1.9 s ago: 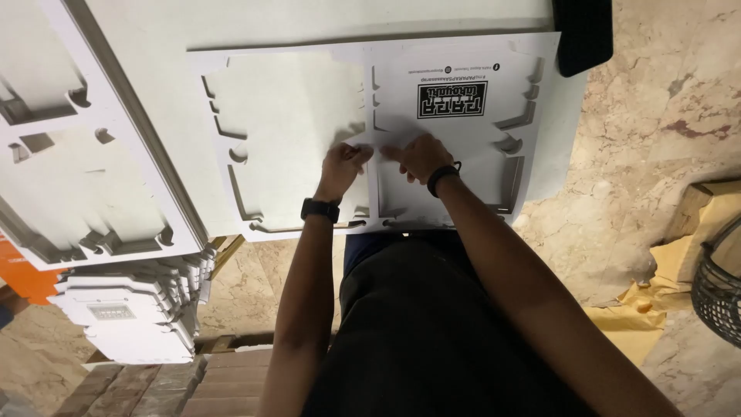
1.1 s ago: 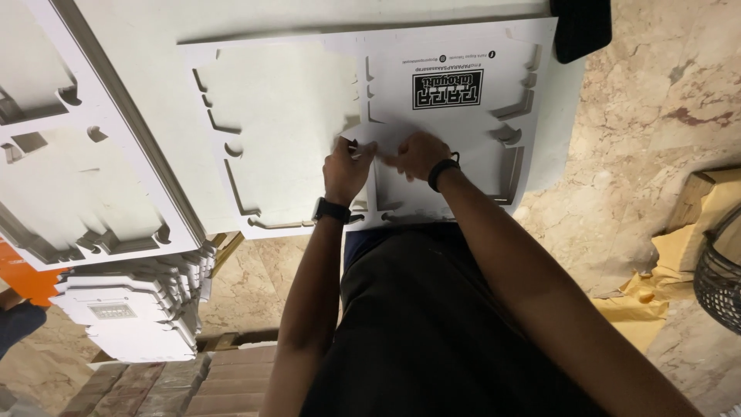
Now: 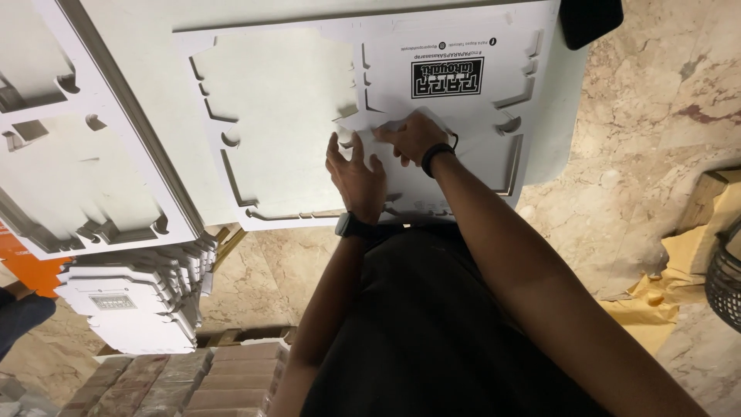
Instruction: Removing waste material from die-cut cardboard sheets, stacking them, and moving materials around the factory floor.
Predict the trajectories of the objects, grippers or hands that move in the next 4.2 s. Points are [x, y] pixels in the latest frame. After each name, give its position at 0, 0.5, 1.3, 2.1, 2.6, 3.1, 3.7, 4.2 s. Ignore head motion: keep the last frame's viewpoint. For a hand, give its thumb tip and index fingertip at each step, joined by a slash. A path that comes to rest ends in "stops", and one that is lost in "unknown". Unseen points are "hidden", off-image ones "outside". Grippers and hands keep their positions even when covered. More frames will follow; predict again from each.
left hand: [371, 160]/[354, 135] [363, 137]/[360, 138] [372, 147]/[367, 139] [362, 130]/[360, 142] [376, 137]/[377, 145] [369, 131]/[368, 136] [366, 125]/[349, 122] [367, 134]/[359, 130]

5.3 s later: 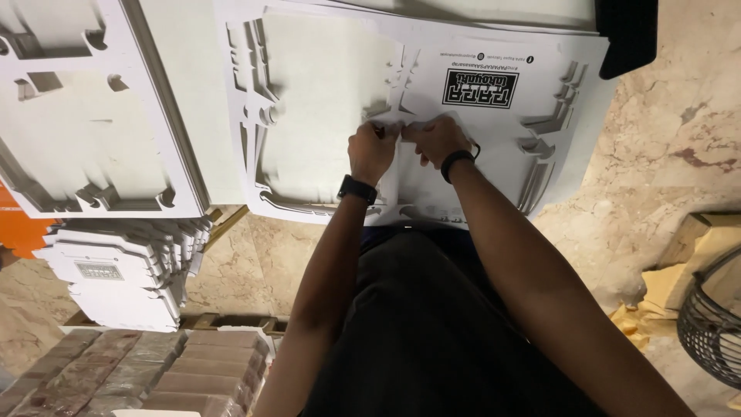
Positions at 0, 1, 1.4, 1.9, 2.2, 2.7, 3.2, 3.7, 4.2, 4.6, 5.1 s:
left hand: [397, 124]/[385, 137] [398, 128]/[353, 105] [400, 125]/[384, 126] [399, 126]/[377, 130] [400, 147]/[382, 133] [408, 154]/[398, 139] [400, 130]/[388, 143] [399, 133]/[394, 146] [402, 135]/[397, 145] [397, 129]/[387, 135] [400, 126]/[383, 139]

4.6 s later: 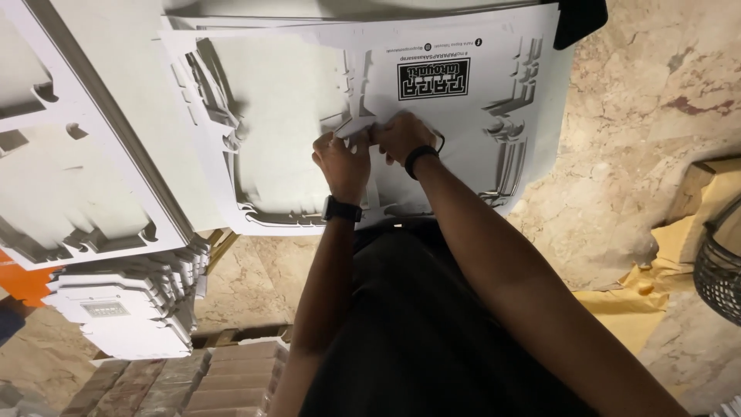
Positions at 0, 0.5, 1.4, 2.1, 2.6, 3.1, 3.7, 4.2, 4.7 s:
stack of white die-cut cardboard waste frames: [361, 123] [358, 125] [363, 126] [363, 126] [369, 128] [388, 116] [356, 128] stops
left hand: [361, 135]/[353, 143] [364, 131]/[351, 146] [363, 135]/[355, 135] [361, 138]/[356, 155] [369, 137]/[360, 135] [398, 149]/[393, 145] [362, 131]/[368, 141] [349, 132]/[347, 123] [360, 126]/[364, 116]
right hand: [366, 127]/[379, 149] [364, 133]/[379, 153] [371, 133]/[378, 153] [370, 138]/[379, 154] [372, 168]/[398, 170] [389, 135]/[397, 142] [377, 163]/[384, 172] [376, 104]/[376, 137] [357, 107]/[374, 138]

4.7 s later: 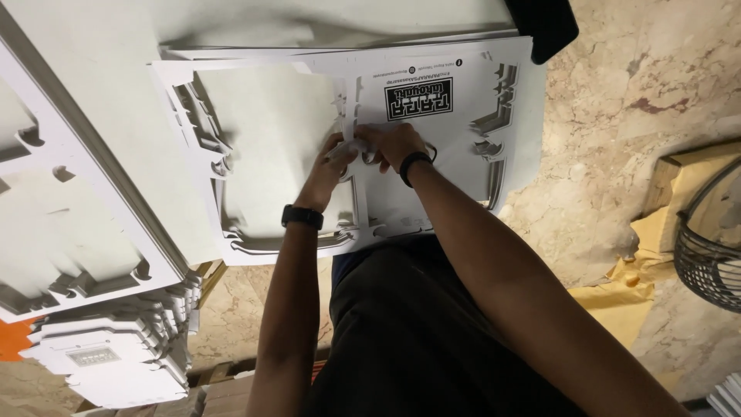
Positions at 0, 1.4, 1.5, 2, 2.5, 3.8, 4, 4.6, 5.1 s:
stack of white die-cut cardboard waste frames: [351, 146] [353, 153] [355, 158] [364, 162] [342, 204] [329, 157] [334, 162] [360, 126] [342, 146]
left hand: [355, 147]/[358, 137] [360, 152]/[341, 152] [330, 161]/[320, 161] [278, 238]/[252, 255] [248, 276]/[227, 272] [249, 268]/[243, 280] [264, 262]/[263, 266] [202, 237]/[188, 240] [204, 184]/[185, 148]
right hand: [352, 129]/[369, 158] [498, 208]/[524, 205] [492, 216]/[521, 205] [487, 209]/[495, 214] [515, 216]/[554, 225] [484, 217]/[511, 197] [476, 206]/[506, 185] [477, 198]/[493, 199] [479, 193]/[513, 187]

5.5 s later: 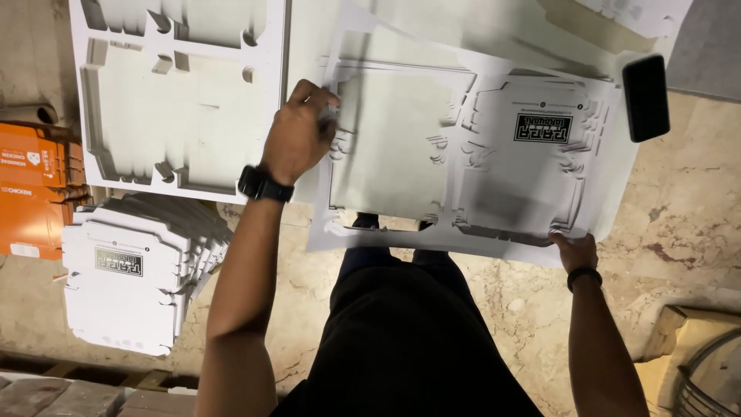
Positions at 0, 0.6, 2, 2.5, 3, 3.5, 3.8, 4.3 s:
left hand: [333, 124]/[337, 106] [332, 156]/[330, 131] [333, 159]/[335, 130] [324, 155]/[331, 124] [326, 159]/[329, 130] [326, 156]/[328, 125] [326, 157]/[329, 126] [321, 162]/[328, 135]

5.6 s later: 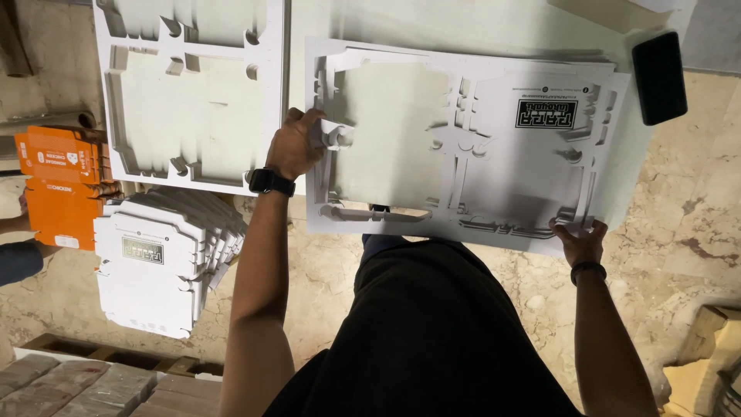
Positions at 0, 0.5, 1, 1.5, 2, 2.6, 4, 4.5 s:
stack of white die-cut cardboard waste frames: [452, 141] [455, 147] [451, 145] [429, 137] [455, 133] [461, 136] [428, 134] [451, 138]
left hand: [320, 150]/[323, 117] [331, 156]/[335, 125] [321, 154]/[329, 118] [374, 183]/[330, 113] [346, 168]/[333, 155] [354, 170]/[338, 159] [345, 152]/[356, 144] [342, 151]/[348, 146]
right hand: [547, 221]/[587, 219] [553, 225]/[590, 221] [564, 232]/[616, 205] [387, 152]/[394, 136] [419, 141]/[414, 135] [417, 147]/[412, 139] [360, 145]/[380, 136] [384, 143]/[394, 114]

